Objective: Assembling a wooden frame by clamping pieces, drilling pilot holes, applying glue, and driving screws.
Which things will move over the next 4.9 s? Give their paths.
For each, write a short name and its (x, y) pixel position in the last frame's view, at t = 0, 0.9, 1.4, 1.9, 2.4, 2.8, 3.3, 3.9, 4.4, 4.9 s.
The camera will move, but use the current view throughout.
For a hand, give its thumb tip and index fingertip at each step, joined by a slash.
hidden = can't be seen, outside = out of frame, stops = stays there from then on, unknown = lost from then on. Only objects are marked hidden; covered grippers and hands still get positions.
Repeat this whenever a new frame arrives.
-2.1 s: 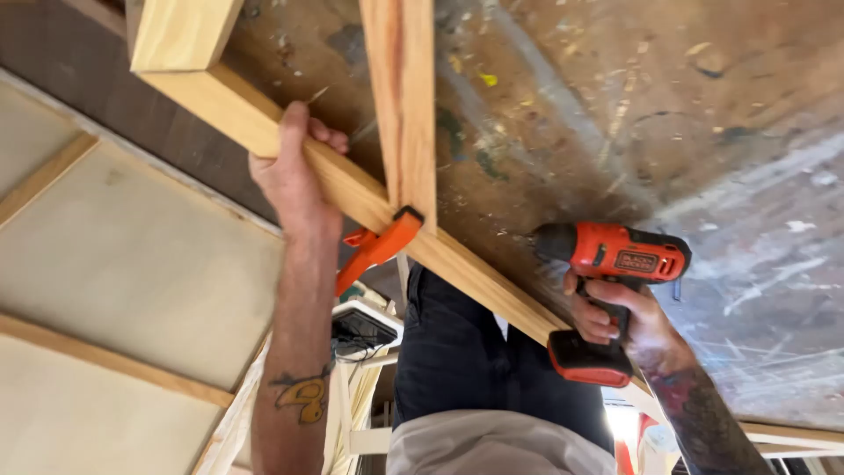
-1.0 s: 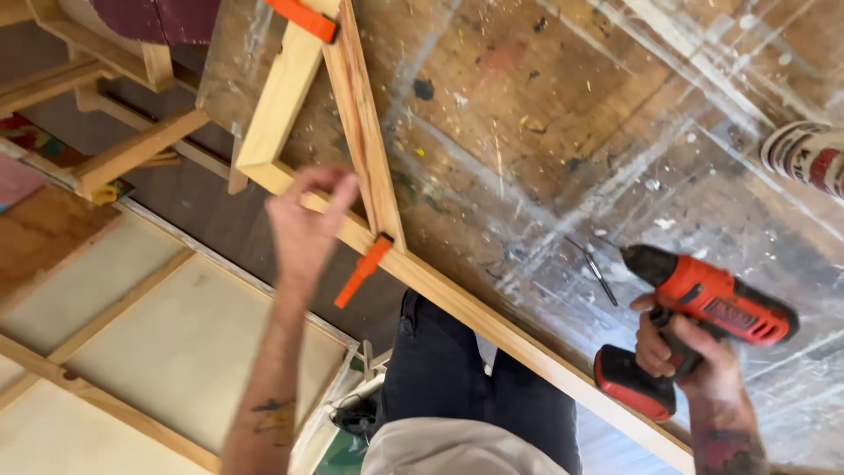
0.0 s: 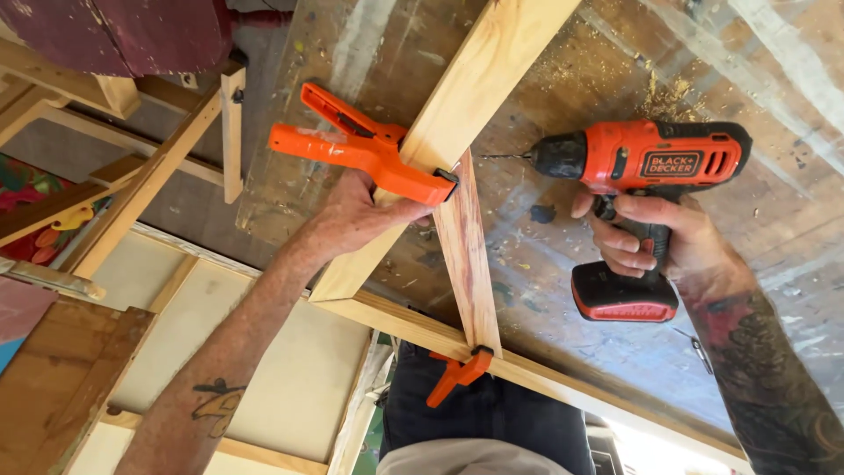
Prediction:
orange and black cordless drill: (653, 161) (642, 135) (636, 132) (635, 130) (634, 134) (623, 153) (606, 175) (620, 169) (628, 166) (632, 166)
thin twist drill bit: (501, 156) (487, 156) (479, 164) (479, 162) (478, 161) (481, 160) (469, 170) (477, 169) (480, 169) (483, 171)
left hand: (436, 202)/(437, 180) (430, 213)/(429, 202) (421, 216)/(428, 185) (424, 216)/(425, 203) (399, 225)/(412, 202) (406, 241)/(404, 226) (389, 248)/(379, 252) (394, 250)/(383, 240) (403, 248)/(394, 236) (404, 245)/(396, 235)
right hand: (623, 208)/(582, 212) (612, 194)/(586, 199) (606, 188)/(586, 189) (605, 187)/(584, 183) (605, 187)/(577, 200) (602, 199)/(579, 210) (589, 220)/(570, 231) (598, 213)/(571, 222) (605, 209)/(581, 218) (607, 211)/(584, 223)

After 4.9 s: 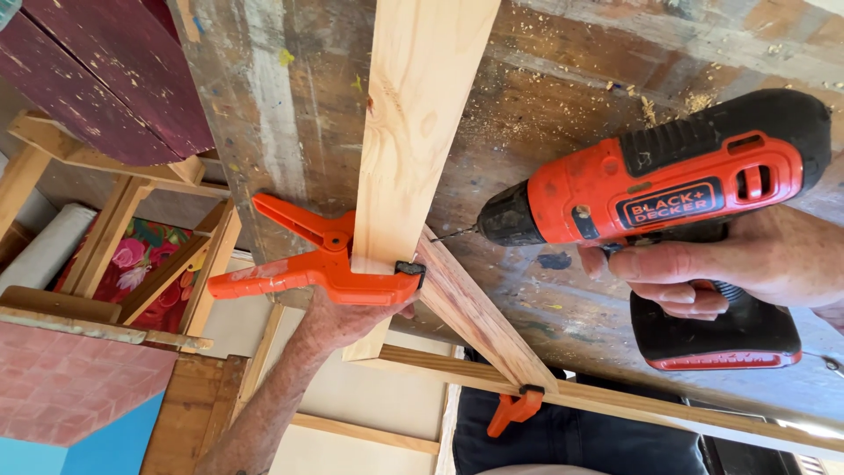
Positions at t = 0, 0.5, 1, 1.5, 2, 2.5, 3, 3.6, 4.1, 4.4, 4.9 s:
orange and black cordless drill: (657, 195) (662, 177) (691, 168) (692, 168) (686, 171) (677, 173) (656, 180) (650, 183) (644, 185) (635, 194) (629, 192)
thin twist drill bit: (452, 234) (455, 234) (480, 229) (480, 229) (480, 230) (484, 232) (475, 233) (476, 234) (470, 233) (467, 231) (460, 230)
left hand: (413, 295)/(407, 281) (419, 293)/(421, 263) (434, 284)/(417, 311) (431, 287)/(443, 259) (432, 293)/(436, 298) (433, 297)/(434, 302) (434, 301)/(439, 286) (432, 293)/(431, 311) (439, 300)/(440, 300) (432, 295)/(442, 262) (430, 294)/(424, 304)
right hand: (621, 269)/(598, 278) (617, 256)/(614, 273) (642, 250)/(638, 257) (647, 247)/(635, 256) (636, 256)/(638, 262) (635, 258)/(619, 257) (611, 259)/(625, 274) (605, 260)/(617, 275) (596, 264)/(627, 282) (598, 267)/(588, 264) (596, 265)/(574, 257)

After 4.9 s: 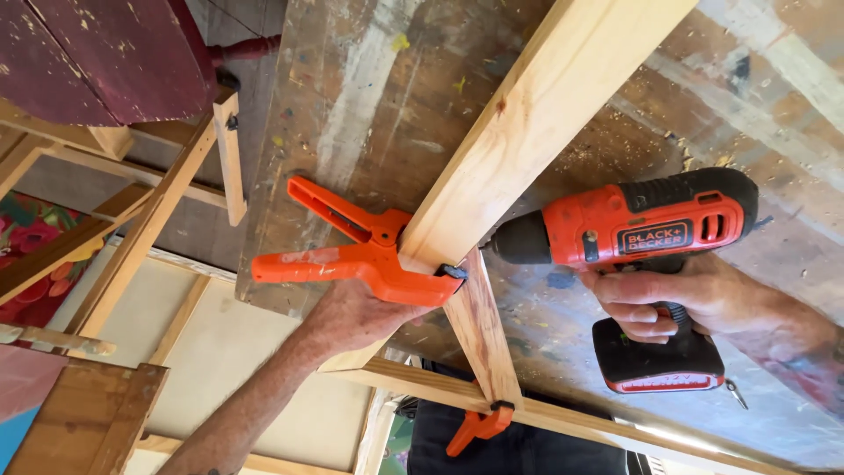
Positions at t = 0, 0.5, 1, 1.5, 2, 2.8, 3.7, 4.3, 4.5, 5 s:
orange and black cordless drill: (638, 231) (779, 220) (802, 474) (789, 432) outside (831, 452) outside outside outside outside
thin twist drill bit: (484, 245) (588, 212) (786, 365) (814, 324) outside hidden outside stops
silver and black screwdriver bit holder: (736, 393) (736, 393) (736, 393) (736, 393) (736, 393) (736, 393) (736, 393) (736, 393) (747, 401) outside
left hand: (438, 304)/(424, 314) (442, 296)/(439, 281) (527, 415)/(517, 373) outside outside outside outside outside outside outside
right hand: (608, 288)/(582, 281) (696, 296)/(667, 294) (741, 442)/(733, 422) (776, 435)/(825, 408) outside outside outside (740, 420)/(770, 409) (746, 417)/(763, 413) outside

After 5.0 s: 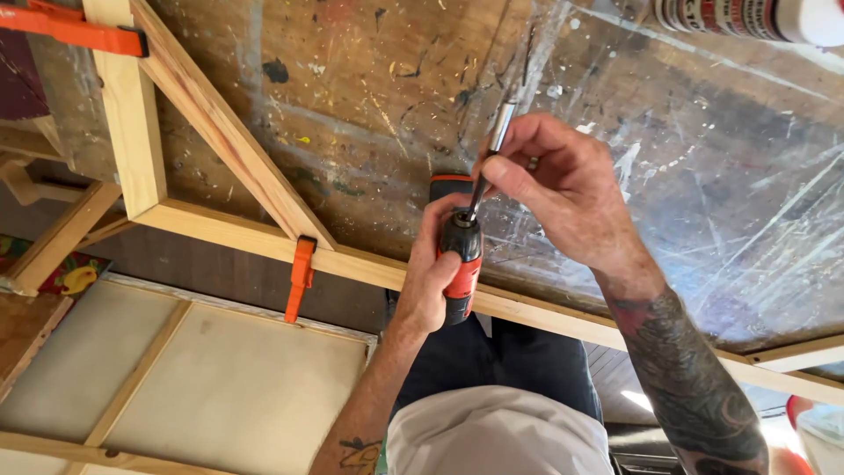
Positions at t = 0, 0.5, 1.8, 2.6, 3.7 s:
orange and black cordless drill: (459, 261) (462, 261) (468, 267) (461, 318) outside
silver and black screwdriver bit holder: (494, 148) (476, 148) (488, 174) (301, 217) outside
left hand: (461, 254)/(471, 206) (465, 258)/(470, 215) (458, 244)/(483, 236) (448, 237)/(433, 263) (159, 87)/(165, 78)
right hand: (492, 167)/(496, 160) (485, 166)/(485, 161) (475, 239)/(468, 210) (464, 268)/(476, 254) outside

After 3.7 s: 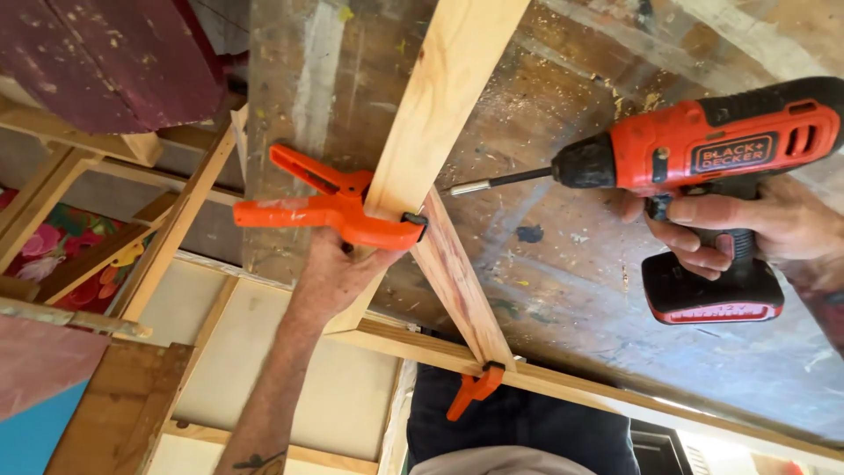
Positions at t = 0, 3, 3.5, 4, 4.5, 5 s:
orange and black cordless drill: (712, 152) hidden (749, 333) (683, 364) (679, 345) (679, 328)
silver and black screwdriver bit holder: (501, 181) hidden (587, 298) (563, 348) (557, 341) (552, 334)
left hand: (408, 241)/(402, 217) (419, 255)/(419, 221) (405, 273)/(354, 247) (475, 360)/(480, 334) (486, 365)/(463, 334) (470, 333)/(460, 336)

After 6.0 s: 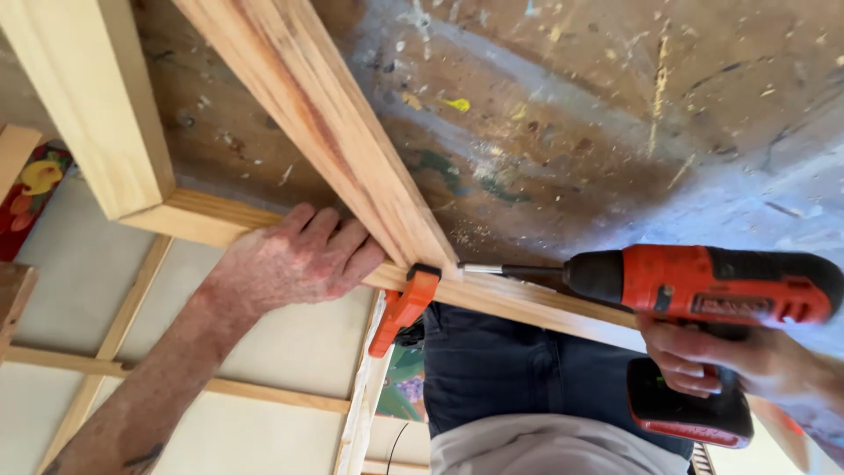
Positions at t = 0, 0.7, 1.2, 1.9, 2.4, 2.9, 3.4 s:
orange and black cordless drill: (712, 290) (722, 340) outside outside outside outside outside
silver and black screwdriver bit holder: (512, 269) (532, 302) outside outside outside outside outside
left hand: (354, 237)/(354, 254) (363, 294)/(361, 246) outside unknown
right hand: (657, 337)/(652, 345) (681, 391)/(654, 375) outside outside outside outside outside

